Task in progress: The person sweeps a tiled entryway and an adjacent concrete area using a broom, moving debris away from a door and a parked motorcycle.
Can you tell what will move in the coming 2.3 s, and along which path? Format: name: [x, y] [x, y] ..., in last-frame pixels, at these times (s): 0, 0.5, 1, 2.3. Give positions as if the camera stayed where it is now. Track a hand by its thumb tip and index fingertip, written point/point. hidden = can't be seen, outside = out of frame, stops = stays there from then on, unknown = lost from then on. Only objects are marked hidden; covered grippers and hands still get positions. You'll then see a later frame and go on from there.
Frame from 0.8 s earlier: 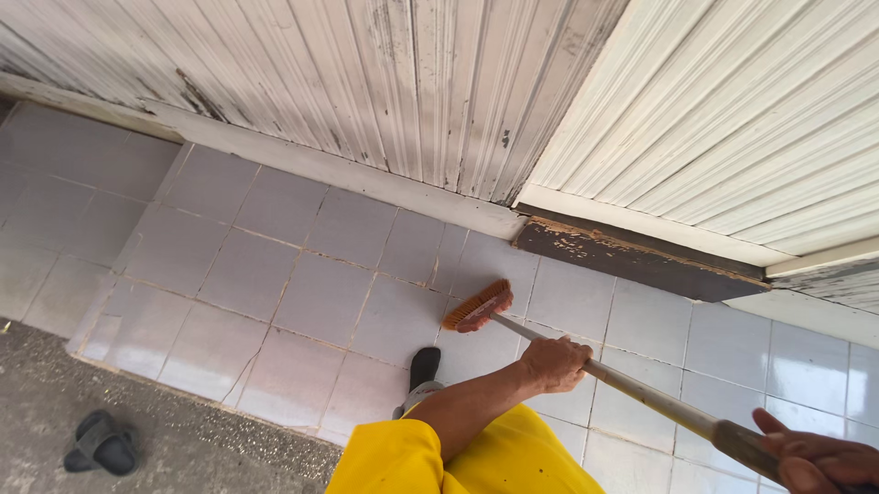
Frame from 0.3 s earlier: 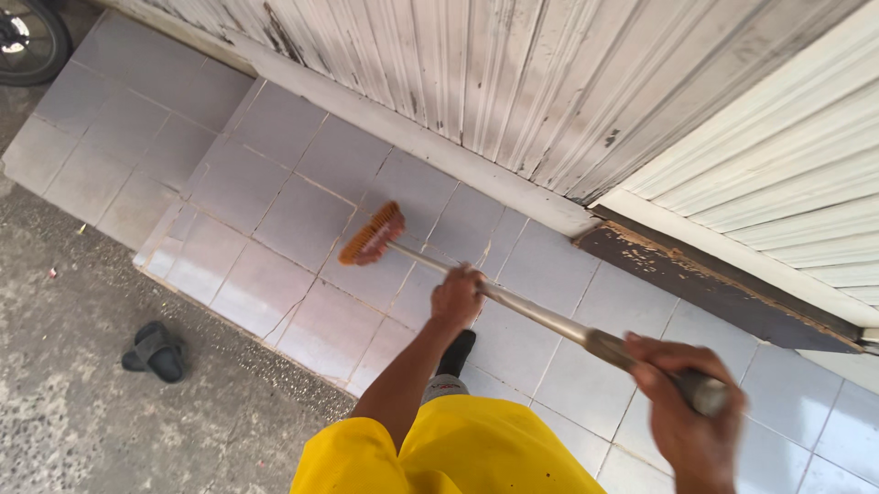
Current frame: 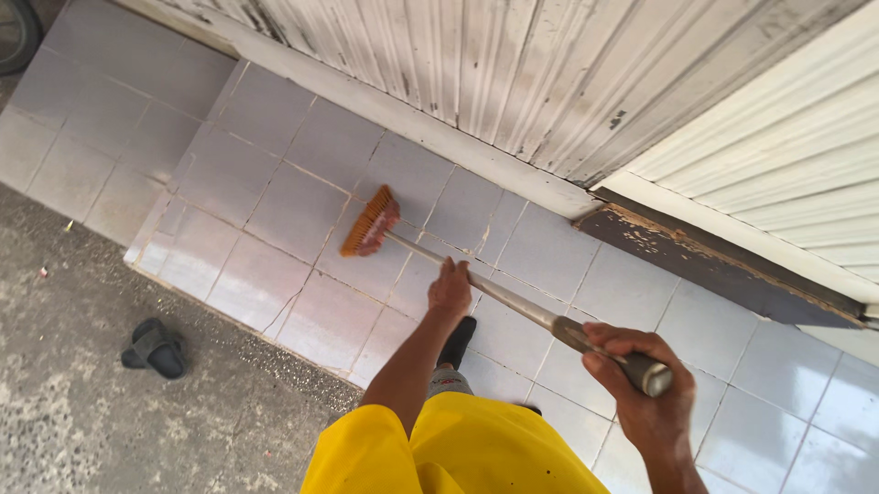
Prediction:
long-handled broom with orange bristles: [494, 291] [658, 371] [609, 371] [710, 462]
left hand: [462, 282]/[466, 264] [623, 356]/[619, 346] [571, 353]/[569, 344] [668, 437]/[658, 425]
right hand: [594, 361]/[611, 351] [851, 471]/outside outside outside

